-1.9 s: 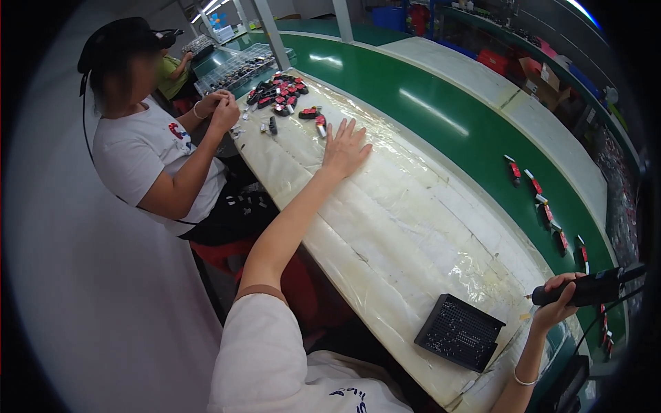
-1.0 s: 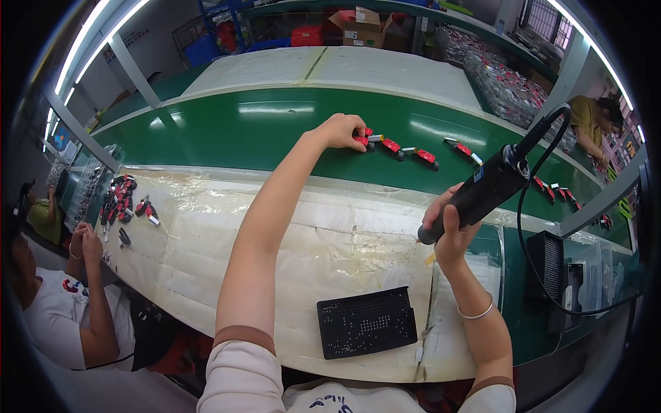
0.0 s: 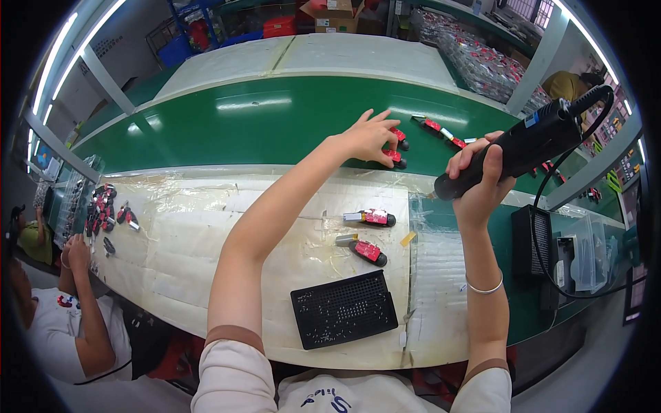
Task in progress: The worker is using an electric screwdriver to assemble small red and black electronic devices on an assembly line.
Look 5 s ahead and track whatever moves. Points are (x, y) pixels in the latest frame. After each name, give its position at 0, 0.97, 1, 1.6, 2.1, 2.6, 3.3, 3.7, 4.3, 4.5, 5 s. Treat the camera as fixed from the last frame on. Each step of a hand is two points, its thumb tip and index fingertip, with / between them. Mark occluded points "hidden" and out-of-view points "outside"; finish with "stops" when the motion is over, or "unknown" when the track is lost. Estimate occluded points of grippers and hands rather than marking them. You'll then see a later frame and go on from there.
black electric screwdriver: (513, 151) (408, 292) (406, 291) (392, 308) (359, 263) (373, 262) (368, 267) (368, 260) (352, 265) (356, 266) (359, 290)
red and black device with battery: (393, 158) (317, 260) (319, 262) (327, 271) (323, 270) (322, 269) (322, 270) (328, 269) stops
red and black device with battery: (398, 137) (318, 224) stops
left hand: (387, 166)/(385, 151) (321, 257)/(318, 244) (323, 259)/(321, 247) (334, 272)/(327, 263) (335, 271)/(330, 264) (337, 271)/(333, 262) (343, 278)/(332, 269) (329, 270)/(324, 264) (329, 272)/(320, 267) (329, 274)/(324, 265) (323, 274)/(332, 257)
right hand: (495, 142)/(484, 138) (471, 359)/(388, 261) (467, 359)/(385, 260) (441, 386)/(374, 278) (426, 348)/(330, 233) (452, 346)/(342, 227) (450, 353)/(335, 232) (449, 339)/(336, 222) (421, 340)/(323, 235) (425, 353)/(330, 238) (416, 368)/(336, 265)

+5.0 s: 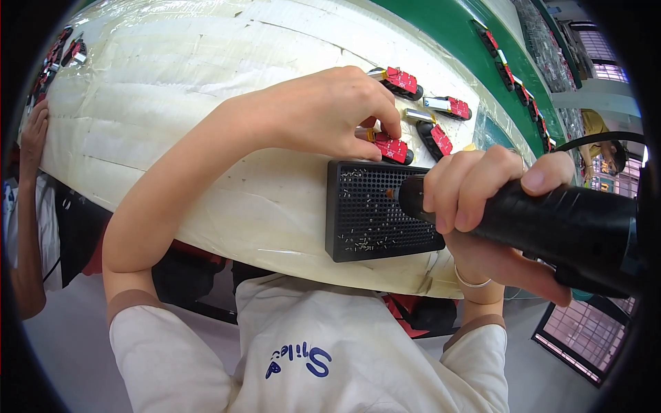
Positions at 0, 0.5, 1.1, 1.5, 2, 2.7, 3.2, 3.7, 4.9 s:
black electric screwdriver: (525, 219) (539, 173) (537, 167) (522, 234) (545, 250) (527, 182) (539, 255) (526, 252) (530, 192)
red and black device with battery: (390, 150) (390, 150) (393, 150) (351, 114) (301, 77) stops
red and black device with battery: (401, 83) (401, 83) (401, 83) (401, 90) (406, 145) (402, 142) (403, 145) (400, 143) (395, 150)
left hand: (371, 152)/(391, 133) (371, 154)/(387, 140) (377, 152)/(397, 138) (376, 99)/(388, 73) (379, 153)/(384, 137) (373, 151)/(376, 136) (380, 199)/(373, 190) (374, 151)/(393, 139) (380, 166)/(385, 149)
right hand: (546, 332)/(545, 178) (568, 311)/(577, 128) (570, 281)/(557, 115) (549, 342)/(547, 196) (549, 385)/(600, 239) (563, 322)/(570, 148) (561, 363)/(591, 240) (544, 349)/(547, 223) (556, 343)/(582, 167)

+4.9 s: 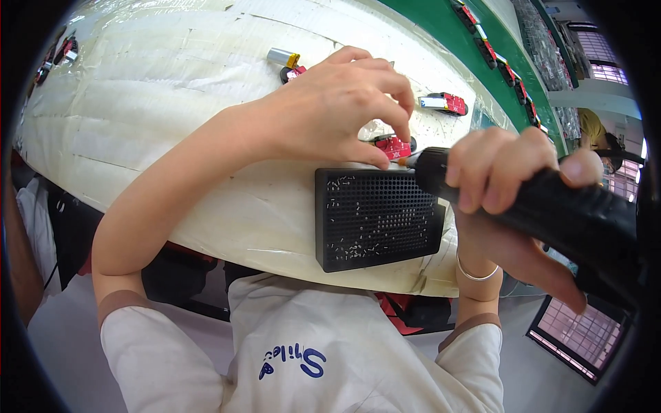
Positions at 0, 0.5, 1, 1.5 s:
black electric screwdriver: (532, 196) (521, 255) (548, 260) (537, 170)
left hand: (377, 163)/(383, 146) (384, 177)/(374, 161) (373, 162)/(387, 142) (371, 160)/(385, 144)
right hand: (552, 346)/(586, 175) (533, 372)/(546, 228) (548, 386)/(614, 265) (564, 277)/(565, 122)

